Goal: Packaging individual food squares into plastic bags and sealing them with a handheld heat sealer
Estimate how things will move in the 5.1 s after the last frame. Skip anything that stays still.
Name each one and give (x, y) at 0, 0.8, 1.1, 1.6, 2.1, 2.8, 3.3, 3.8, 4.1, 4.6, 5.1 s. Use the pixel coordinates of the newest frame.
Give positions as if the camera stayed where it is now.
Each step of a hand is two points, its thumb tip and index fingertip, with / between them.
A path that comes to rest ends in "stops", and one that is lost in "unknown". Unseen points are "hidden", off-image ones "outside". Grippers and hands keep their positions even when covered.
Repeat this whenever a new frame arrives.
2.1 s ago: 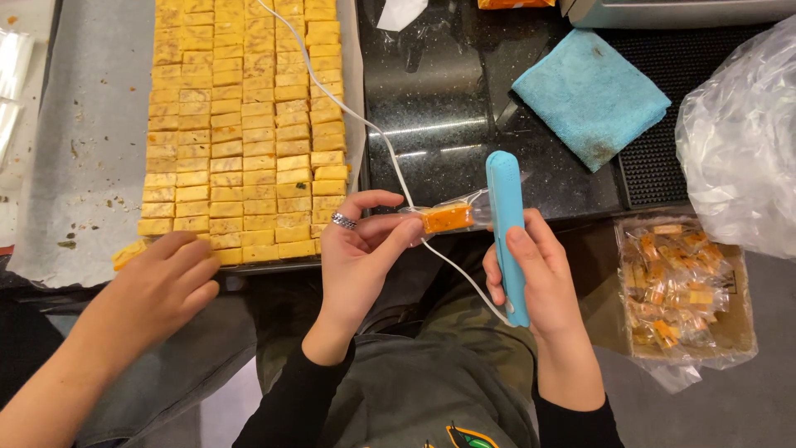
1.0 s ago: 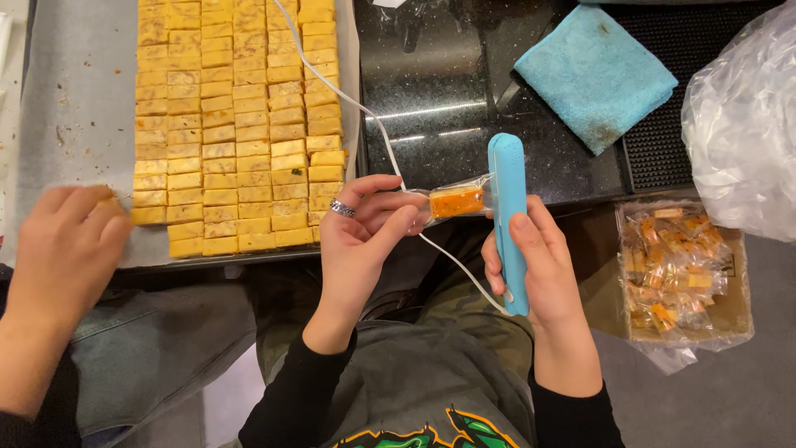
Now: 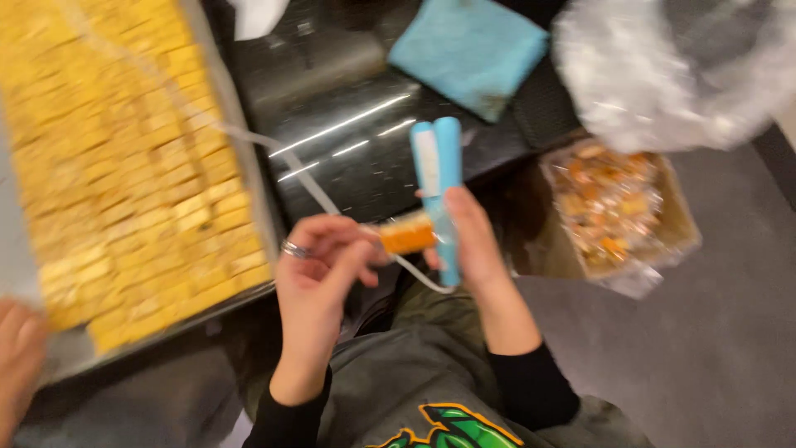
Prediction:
light blue handheld heat sealer: (440, 199) (479, 201) (500, 207) (448, 206) (445, 201) (415, 169) (415, 169) (422, 162) (446, 160) (488, 176) (547, 176)
left hand: (370, 244)/(354, 223) (509, 222)/(500, 229) (495, 265)/(493, 238) (459, 259)/(460, 242) (455, 260)/(456, 239) (447, 225)/(439, 201) (447, 226)/(437, 204) (455, 218)/(445, 198) (475, 219)/(464, 194) (494, 237)/(486, 214) (448, 228)/(445, 229)
right hand: (451, 194)/(424, 196) (494, 190)/(461, 187) (525, 232)/(484, 191) (584, 181)/(625, 168) (579, 218)/(611, 206) (557, 195)/(579, 185) (569, 210)/(586, 179) (551, 199)/(569, 178) (554, 194)/(572, 173) (659, 216)/(650, 217) (535, 208)/(510, 148)

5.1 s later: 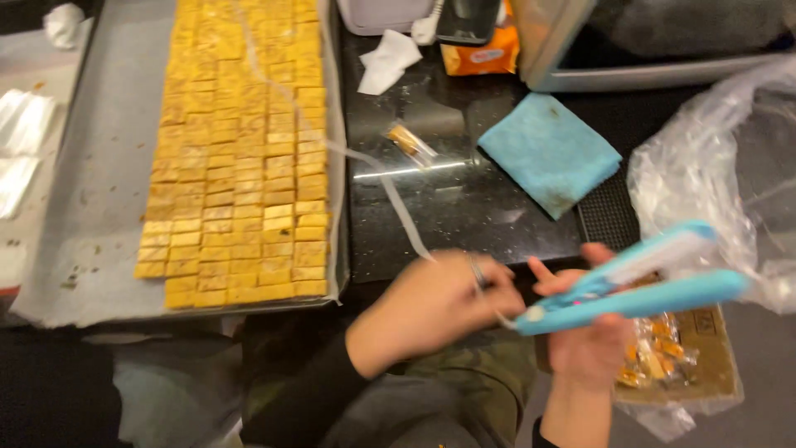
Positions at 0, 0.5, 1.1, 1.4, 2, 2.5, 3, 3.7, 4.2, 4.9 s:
light blue handheld heat sealer: (622, 286) (560, 267) (572, 264) (493, 271) (447, 292) (429, 306) (448, 283) (444, 281) (433, 276) (453, 266)
orange food square in clear wrapper: (405, 141) (414, 139) (430, 135) (375, 286) (343, 330) (323, 348) (357, 274) (362, 258) (354, 260) (380, 244)
left hand: (520, 305)/(512, 305) (406, 158)/(400, 149) (434, 140)/(449, 121) (384, 252)/(409, 242) (370, 293)/(388, 285) (367, 316)/(377, 311) (371, 292)/(360, 240) (363, 264)/(355, 243) (359, 264)/(351, 243) (357, 245)/(345, 220)
right hand: (606, 312)/(588, 250) (525, 294)/(556, 233) (540, 279)/(560, 248) (478, 292)/(484, 252) (443, 298)/(424, 269) (421, 312)/(405, 295) (444, 281)/(425, 269) (444, 276)/(423, 265) (433, 267)/(412, 262) (452, 259)/(431, 251)

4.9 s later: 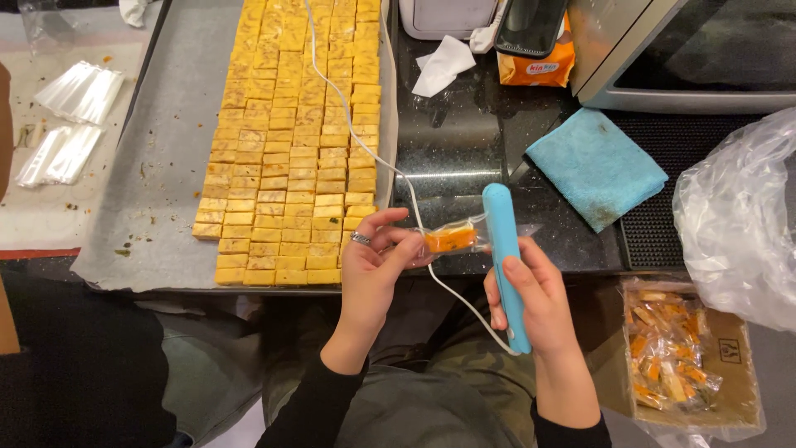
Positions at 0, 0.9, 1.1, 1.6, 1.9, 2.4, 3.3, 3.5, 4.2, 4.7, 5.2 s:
light blue handheld heat sealer: (507, 268) (524, 271) (535, 274) (533, 286) (524, 289) (532, 289) (529, 278) (537, 277) (535, 281) (542, 277) (552, 257)
orange food square in clear wrapper: (451, 238) (463, 239) (444, 232) (451, 175) (467, 173) stops
orange food square in clear wrapper: hidden hidden hidden hidden hidden hidden hidden (442, 142) (447, 160) (468, 234) (473, 291)
left hand: (418, 238)/(405, 214) (438, 251)/(423, 221) (420, 244)/(407, 219) (463, 266)/(430, 206) (427, 260)/(426, 272) (428, 276)/(427, 255) (479, 246)/(488, 202) (460, 183)/(475, 160) (438, 162)/(437, 143) (461, 207)/(454, 170) (487, 270)/(483, 232)
right hand: (509, 261)/(486, 251) (535, 266)/(496, 257) (554, 266)/(504, 257) (552, 281)/(502, 267) (541, 283)/(494, 268) (546, 287)/(504, 269) (540, 275)/(506, 256) (548, 278)/(517, 258) (547, 278)/(517, 255) (547, 274)/(513, 250) (488, 270)/(526, 232)

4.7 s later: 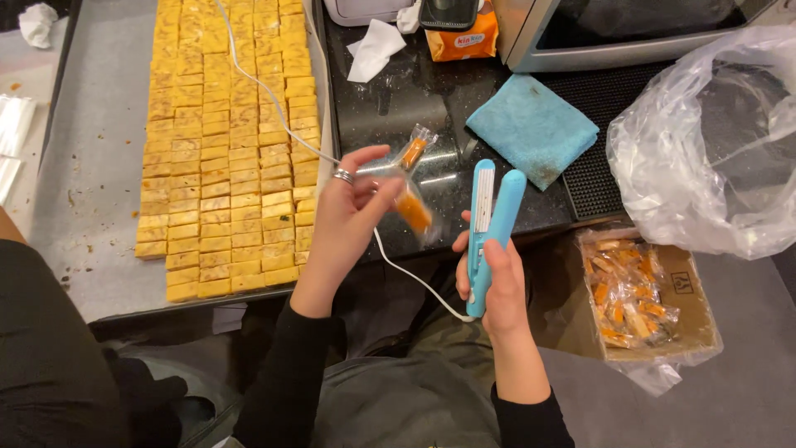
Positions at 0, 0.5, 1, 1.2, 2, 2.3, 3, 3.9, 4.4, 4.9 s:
light blue handheld heat sealer: (489, 239) (495, 218) (463, 235) (451, 231) (457, 234) (466, 232) (460, 233) (459, 232) (468, 231) (457, 234)
orange food square in clear wrapper: (412, 209) (423, 264) (385, 254) (383, 258) (391, 235) (404, 224) (401, 223) (402, 222) (389, 220) (396, 224)
left hand: (400, 183)/(389, 148) (434, 240)/(426, 205) (404, 236)/(404, 222) (403, 241)/(404, 225) (401, 254)/(391, 211) (379, 237)/(368, 209) (374, 236)/(363, 213) (375, 235)/(362, 214) (361, 231)/(351, 211) (371, 233)/(359, 214)
right hand: (491, 234)/(460, 219) (436, 241)/(468, 198) (480, 235)/(439, 219) (464, 231)/(438, 229) (467, 226)/(445, 241) (477, 222)/(448, 235) (471, 221)/(443, 233) (468, 223)/(444, 233) (481, 220)/(450, 229) (470, 222)/(438, 235)

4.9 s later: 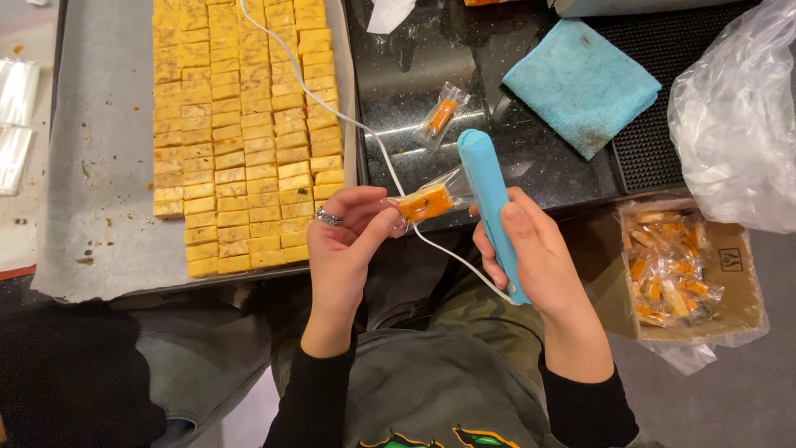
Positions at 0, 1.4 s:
light blue handheld heat sealer: (494, 215) (514, 233)
orange food square in clear wrapper: (425, 204) (463, 84)
left hand: (396, 213)/(383, 192) (424, 200)/(423, 221)
right hand: (510, 203)/(472, 215) (540, 220)/(485, 217)

